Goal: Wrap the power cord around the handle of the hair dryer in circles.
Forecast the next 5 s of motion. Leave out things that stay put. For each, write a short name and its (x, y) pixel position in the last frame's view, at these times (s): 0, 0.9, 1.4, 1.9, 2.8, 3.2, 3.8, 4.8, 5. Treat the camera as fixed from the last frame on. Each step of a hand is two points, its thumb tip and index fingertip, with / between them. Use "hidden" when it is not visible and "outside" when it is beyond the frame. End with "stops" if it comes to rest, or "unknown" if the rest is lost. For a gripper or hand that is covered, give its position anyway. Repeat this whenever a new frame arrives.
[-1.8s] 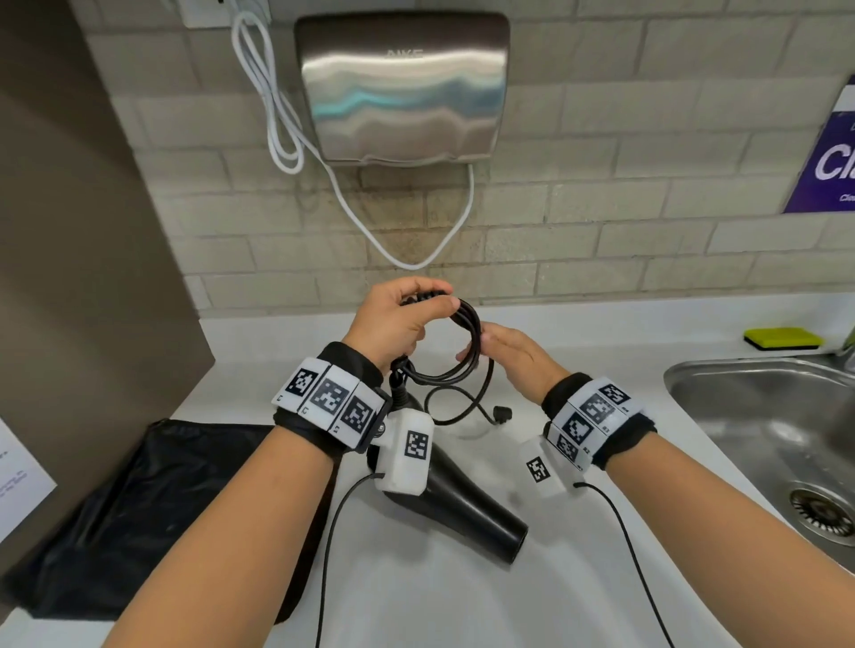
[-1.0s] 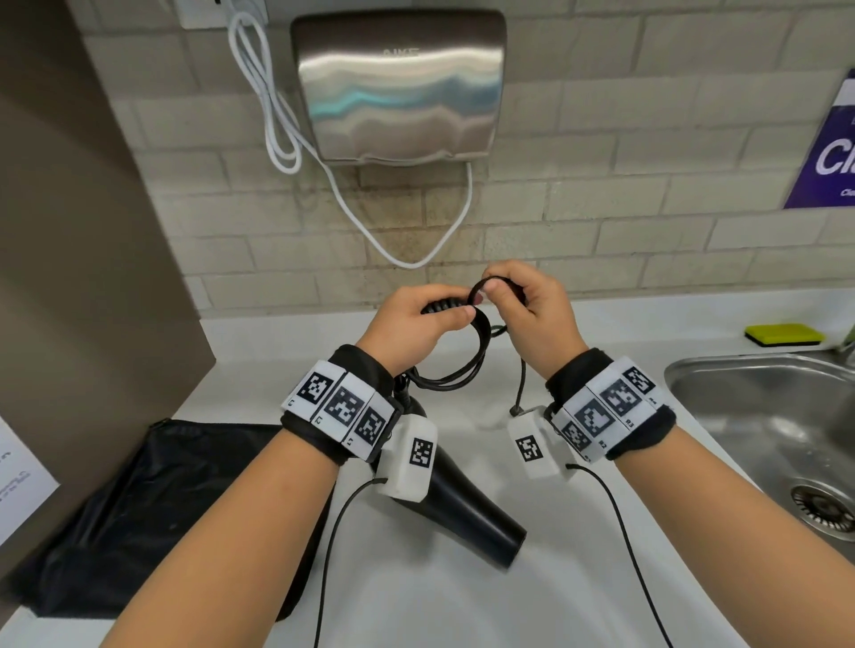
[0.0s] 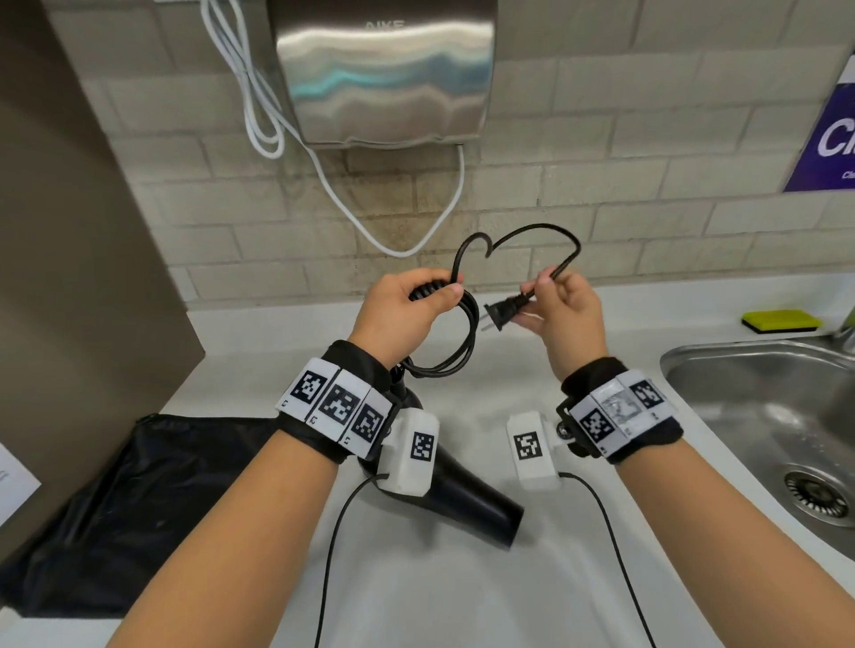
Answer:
black hair dryer with power cord: (448, 484) (447, 470) (453, 466) (443, 470) (450, 485) (438, 485) (435, 488) (441, 484) (444, 480)
left hand: (455, 285)/(461, 275) (430, 264)/(441, 255) (428, 264)/(437, 239) (428, 268)/(436, 253) (453, 285)/(455, 283) (440, 289)/(443, 291) (471, 296)/(478, 271) (459, 293)/(459, 274) (447, 287)/(444, 265)
right hand: (539, 278)/(536, 280) (466, 336)/(454, 342) (549, 401)/(548, 402) (497, 273)/(471, 275) (441, 317)/(458, 286) (494, 299)/(498, 313) (475, 243)/(470, 258) (460, 384)/(458, 353) (497, 394)/(486, 401)

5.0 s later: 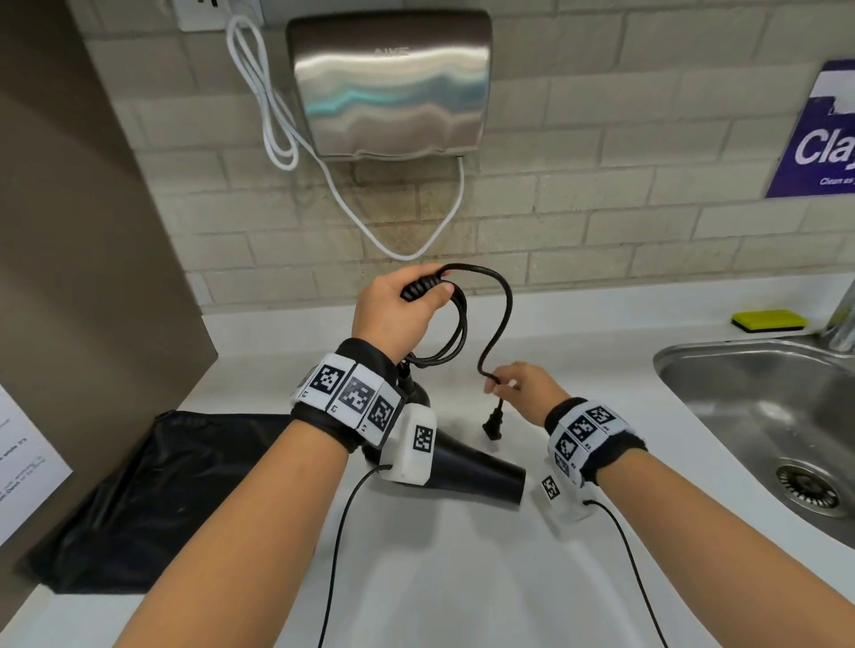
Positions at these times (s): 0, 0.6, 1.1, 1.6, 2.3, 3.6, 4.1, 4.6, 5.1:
left hand: (449, 283)/(446, 264) (445, 269)/(443, 259) (455, 280)/(459, 272) (430, 276)/(439, 275) (439, 282)/(450, 278) (472, 289)/(473, 273) (445, 272)/(452, 260) (431, 264)/(437, 252) (440, 270)/(456, 259)
right hand: (497, 385)/(486, 392) (513, 269)/(511, 266) (454, 314)/(453, 281) (520, 380)/(517, 398) (437, 302)/(452, 297) (484, 253)/(477, 271) (486, 387)/(482, 394) (510, 277)/(508, 277) (447, 296)/(451, 286)

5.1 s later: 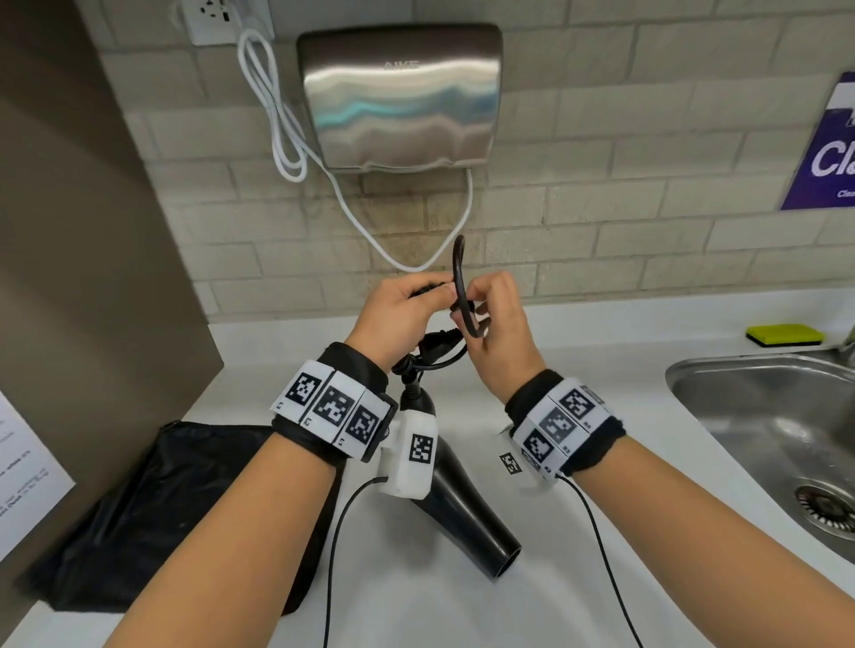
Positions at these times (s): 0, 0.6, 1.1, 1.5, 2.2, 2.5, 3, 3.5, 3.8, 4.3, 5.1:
left hand: (449, 286)/(466, 275) (428, 278)/(440, 274) (446, 284)/(460, 266) (423, 275)/(440, 274) (466, 286)/(467, 290) (466, 295)/(465, 291) (487, 299)/(476, 291) (472, 284)/(468, 293) (453, 275)/(460, 273) (440, 262)/(452, 279) (460, 269)/(481, 266)
right hand: (456, 311)/(460, 302) (453, 336)/(461, 333) (449, 319)/(443, 284) (512, 385)/(508, 399) (450, 301)/(468, 296) (464, 319)/(452, 325) (499, 272)/(497, 293) (510, 301)/(507, 313) (514, 363)/(511, 371) (510, 282)/(512, 280) (464, 315)/(462, 289)

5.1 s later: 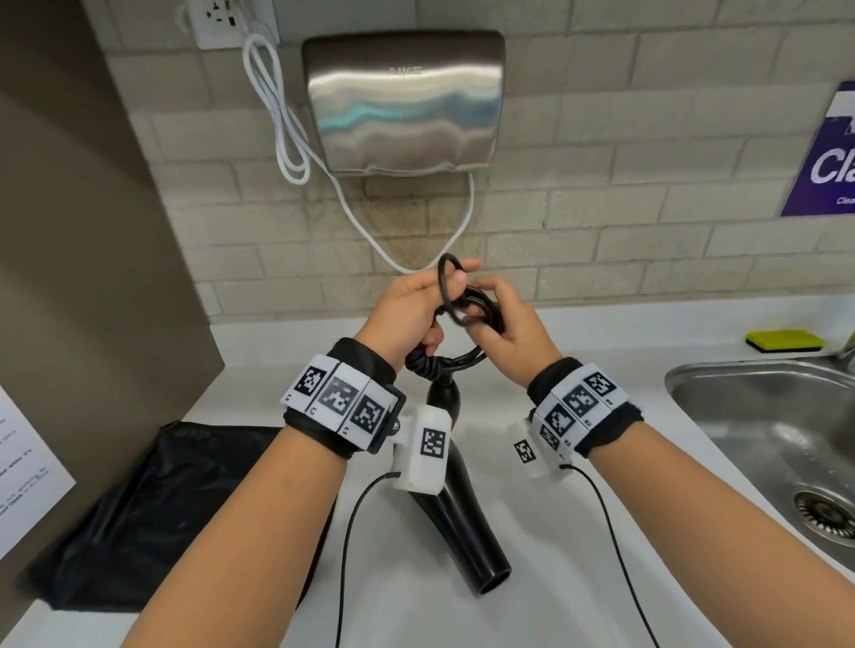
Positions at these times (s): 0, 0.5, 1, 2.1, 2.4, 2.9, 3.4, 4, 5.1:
left hand: (461, 273)/(482, 270) (445, 286)/(453, 288) (468, 301)/(470, 294) (451, 276)/(458, 270) (466, 285)/(481, 279) (443, 280)/(465, 279) (479, 308)/(470, 293) (489, 309)/(497, 299) (473, 280)/(478, 288)
right hand: (465, 318)/(462, 292) (499, 338)/(471, 326) (506, 272)/(502, 281) (508, 289)/(502, 291) (466, 325)/(488, 305) (474, 344)/(475, 359) (501, 311)/(480, 312) (499, 272)/(478, 285) (465, 321)/(489, 327)

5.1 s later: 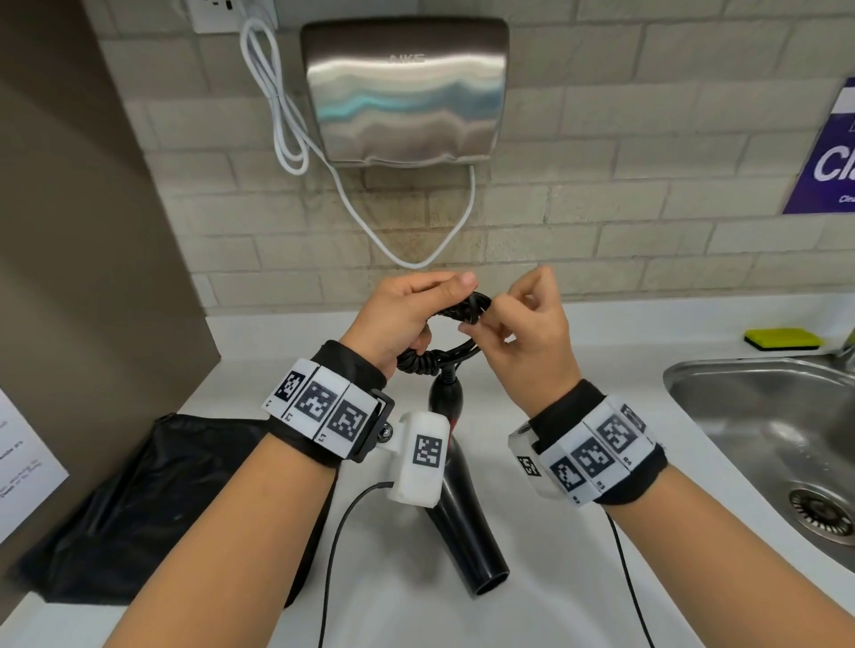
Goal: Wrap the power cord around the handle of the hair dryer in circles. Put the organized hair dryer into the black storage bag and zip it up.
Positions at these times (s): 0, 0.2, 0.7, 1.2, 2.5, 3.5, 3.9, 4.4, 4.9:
black hair dryer with power cord: (452, 490) (448, 488) (450, 487) (449, 490) (483, 412) (465, 405) (478, 410) stops
black storage bag: (164, 500) (164, 500) (164, 500) (164, 500) (164, 500) (164, 500) (218, 489) (204, 503) (190, 457)
left hand: (474, 273)/(479, 282) (470, 308)/(474, 288) (473, 294)/(480, 296) (478, 306)/(486, 306) (456, 511)/(446, 493) (416, 522)/(405, 505) (269, 446)/(277, 416) (246, 435)/(247, 421) (276, 393)/(272, 388)
right hand: (466, 315)/(491, 322) (457, 331)/(476, 263) (487, 289)/(481, 274) (501, 272)/(523, 245) (540, 477)/(531, 408) (478, 439)/(481, 406) (326, 442)/(337, 421) (327, 440)/(329, 437) (353, 415)/(360, 415)

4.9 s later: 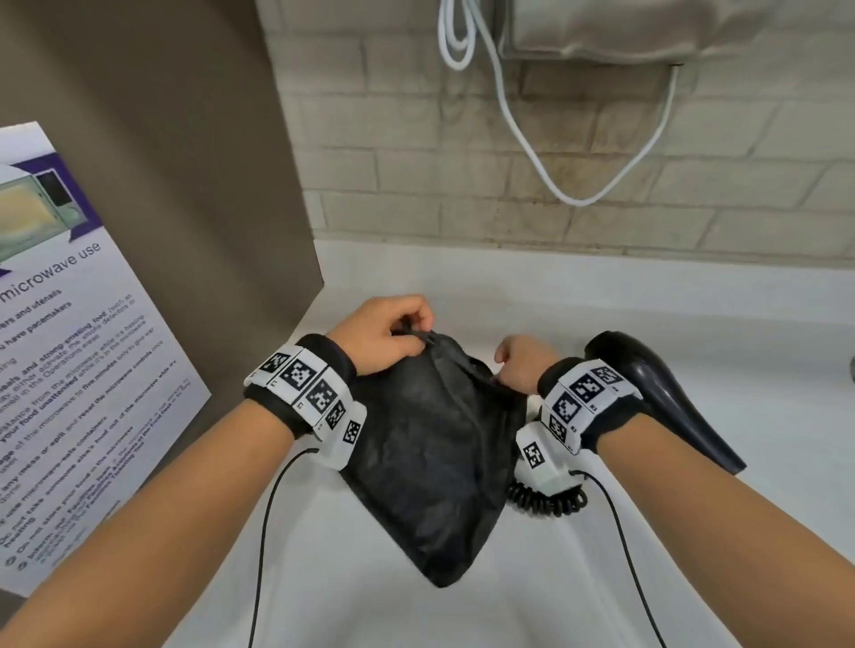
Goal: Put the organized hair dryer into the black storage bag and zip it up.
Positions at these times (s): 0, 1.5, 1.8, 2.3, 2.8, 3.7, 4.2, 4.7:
black hair dryer with power cord: (645, 381) (645, 381) (645, 381) (645, 381) (645, 381) (645, 381) (637, 387) (627, 371)
black storage bag: (427, 448) (419, 409) (431, 424) (439, 430) (423, 444) (415, 411) (438, 427) (475, 438)
left hand: (426, 344)/(428, 339) (374, 403)/(342, 345) (396, 456)/(376, 379) (397, 399)/(388, 391) (383, 414)/(419, 379) (383, 388)/(346, 340) (412, 409)/(382, 362) (437, 418)/(412, 370)
right hand: (495, 374)/(498, 373) (486, 390)/(476, 361) (477, 426)/(479, 354) (514, 420)/(514, 382) (504, 407)/(485, 385) (499, 433)/(509, 428) (531, 503)/(511, 450) (552, 455)/(571, 402)

